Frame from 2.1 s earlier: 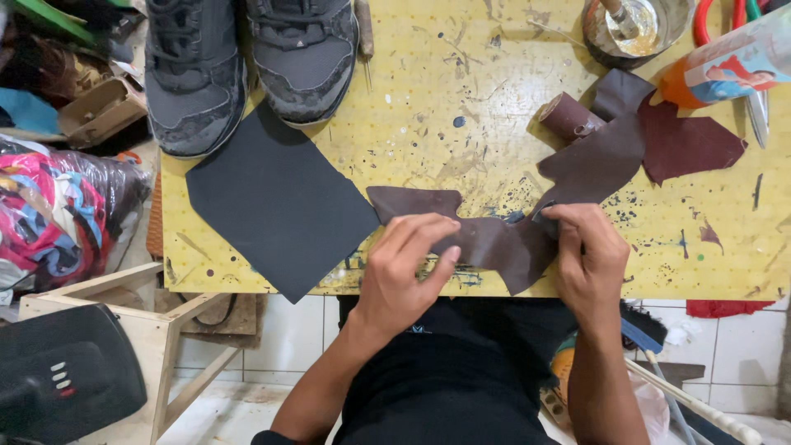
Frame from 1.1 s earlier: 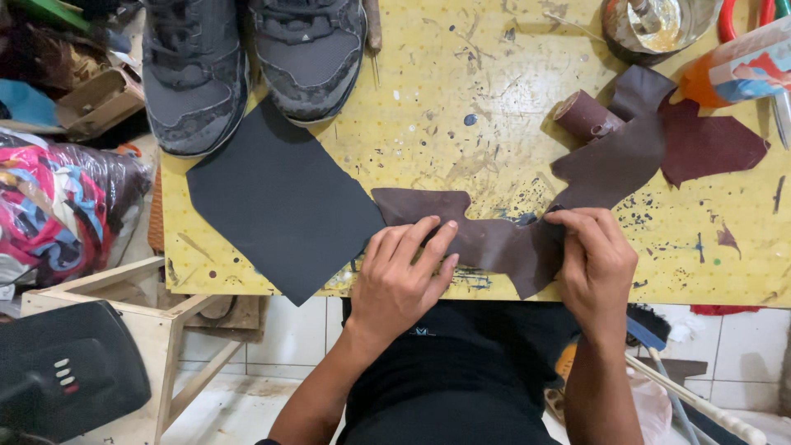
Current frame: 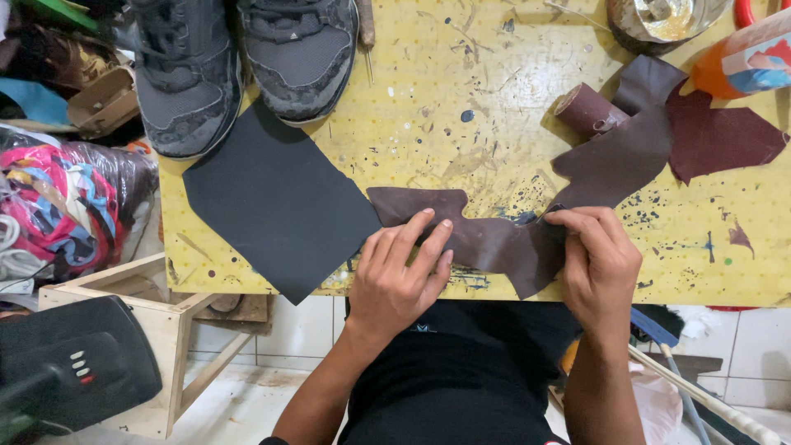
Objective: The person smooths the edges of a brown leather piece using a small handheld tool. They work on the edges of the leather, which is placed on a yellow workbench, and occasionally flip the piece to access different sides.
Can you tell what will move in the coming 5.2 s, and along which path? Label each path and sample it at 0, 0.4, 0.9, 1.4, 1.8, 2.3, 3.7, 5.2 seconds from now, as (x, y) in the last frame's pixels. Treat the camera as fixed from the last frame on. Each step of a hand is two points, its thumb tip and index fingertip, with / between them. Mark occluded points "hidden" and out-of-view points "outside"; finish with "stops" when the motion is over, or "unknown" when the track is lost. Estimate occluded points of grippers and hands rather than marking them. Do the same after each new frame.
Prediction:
long irregular brown leather piece: (531, 247) (531, 247) (531, 247) (531, 246) (530, 246) (530, 247) (532, 247) (490, 250)
small black sanding tool: (552, 214) (554, 213) (553, 212) (553, 211) (554, 211) (553, 211) (554, 212) (473, 184)
right hand: (576, 219)/(547, 215) (574, 220)/(547, 216) (578, 218)/(547, 215) (576, 218)/(547, 215) (577, 220)/(548, 215) (578, 218)/(549, 215) (576, 217)/(547, 215) (476, 191)/(481, 184)

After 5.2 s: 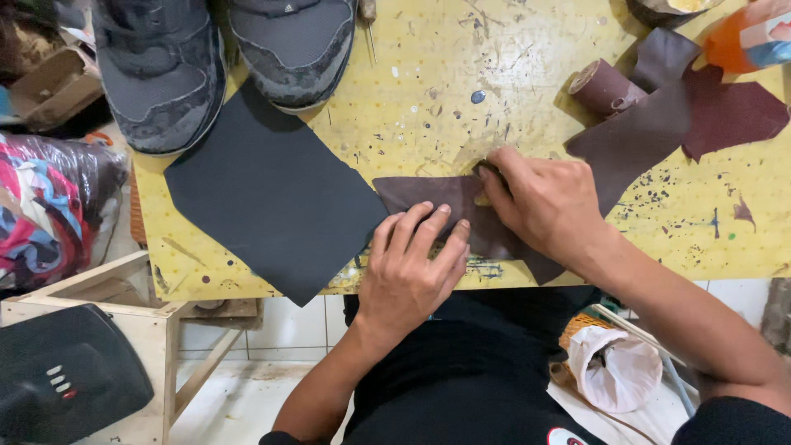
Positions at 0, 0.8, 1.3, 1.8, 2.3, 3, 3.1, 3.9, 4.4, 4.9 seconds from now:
long irregular brown leather piece: (501, 236) (506, 233) (505, 244) (583, 196) (587, 196) (585, 189) (579, 203) (578, 204) (505, 229) (515, 214)
small black sanding tool: (486, 168) (507, 193) (479, 202) (459, 205) (473, 194) (476, 181) (462, 202) (446, 193) (507, 166) (522, 196)
left hand: (462, 246)/(462, 226) (463, 239)/(461, 217) (462, 238)/(459, 219) (464, 239)/(457, 226) (464, 239)/(461, 224) (461, 236)/(463, 219) (458, 236)/(462, 219) (459, 240)/(462, 222) (458, 232)/(455, 209) (446, 215)/(452, 176)
right hand: (489, 176)/(494, 168) (496, 200)/(506, 165) (487, 213)/(481, 194) (480, 211)/(465, 209) (498, 210)/(478, 203) (494, 192)/(479, 185) (477, 211)/(467, 208) (457, 202)/(449, 198) (521, 176)/(509, 169) (540, 206)/(533, 192)

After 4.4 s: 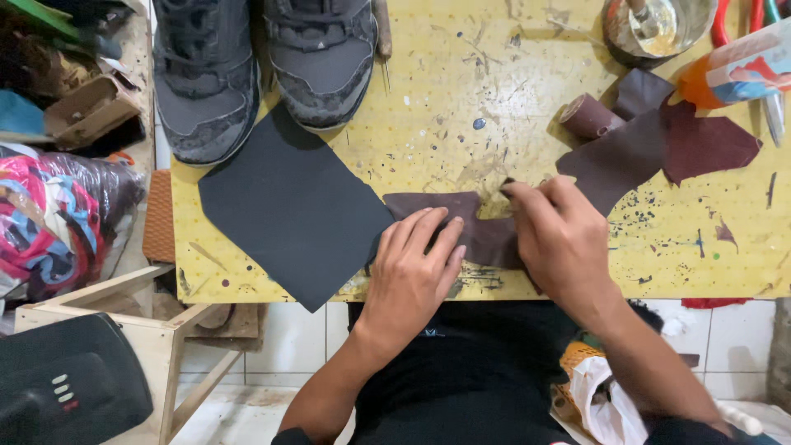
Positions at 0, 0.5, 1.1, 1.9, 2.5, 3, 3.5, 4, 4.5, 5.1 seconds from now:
long irregular brown leather piece: (504, 242) (514, 230) (470, 230) (534, 189) stops
small black sanding tool: (507, 187) (520, 215) (502, 237) (563, 169) (443, 266) (433, 270) (446, 243) (461, 220) (442, 254) (452, 233)
left hand: (461, 245)/(459, 223) (451, 229)/(457, 193) (432, 279)/(429, 248) (461, 270)/(461, 244) (437, 294)/(439, 281) (435, 297)/(433, 293) (440, 285)/(437, 285) (446, 285)/(440, 283) (446, 278)/(441, 285) (443, 269)/(447, 271)
right hand: (519, 195)/(508, 189) (536, 225)/(530, 212) (514, 249)/(503, 244) (561, 187)/(555, 179) (461, 273)/(445, 265) (454, 289)/(439, 277) (457, 262)/(441, 250) (473, 235)/(462, 230) (455, 269)/(441, 259) (462, 248)/(455, 237)

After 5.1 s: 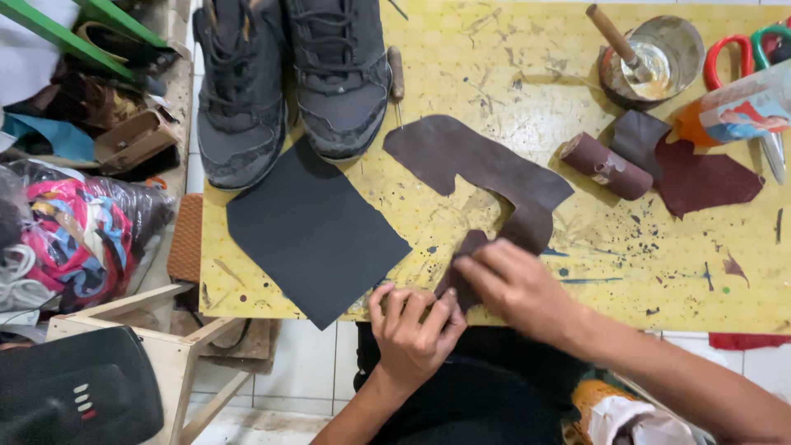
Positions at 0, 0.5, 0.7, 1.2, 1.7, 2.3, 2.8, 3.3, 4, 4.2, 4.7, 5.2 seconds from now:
long irregular brown leather piece: (533, 215) (534, 215) (534, 213) (535, 206) (536, 213) (536, 213) (538, 209) (539, 213) (540, 212) (534, 194) (540, 209) (541, 212)
small black sanding tool: (457, 260) (452, 279) (462, 250) (475, 227) (453, 272) (458, 265) (480, 225) (470, 254) (467, 241) (506, 207) (480, 227) (489, 245)
left hand: (447, 293)/(451, 296) (448, 295)/(453, 297) (449, 295)/(449, 300) (448, 295)/(450, 299) (446, 296)/(448, 303) (443, 300)/(456, 292) (448, 302)/(459, 290) (445, 300)/(460, 290) (445, 301)/(459, 289) (454, 301)/(465, 284) (487, 298)/(490, 278) (488, 297)/(492, 279)
right hand: (467, 274)/(460, 263) (462, 298)/(456, 279) (471, 265)/(460, 259) (483, 242)/(473, 235) (459, 284)/(454, 278) (470, 274)/(458, 272) (486, 237)/(481, 233) (479, 264)/(473, 260) (479, 250)/(470, 249) (511, 216)/(504, 209) (490, 240)/(480, 235) (505, 255)/(490, 255)

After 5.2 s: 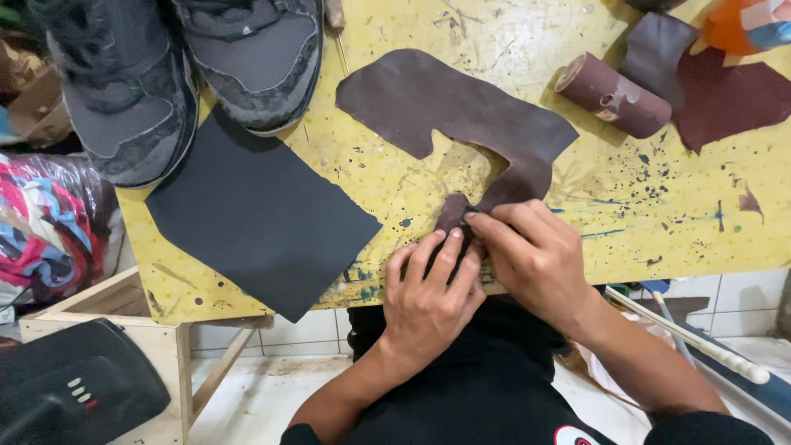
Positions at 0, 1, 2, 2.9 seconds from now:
small black sanding tool: (470, 214) (464, 196) (458, 181) (491, 234)
right hand: (488, 224)/(471, 225) (479, 211)/(465, 207) (472, 189)/(458, 193) (497, 244)/(492, 239)

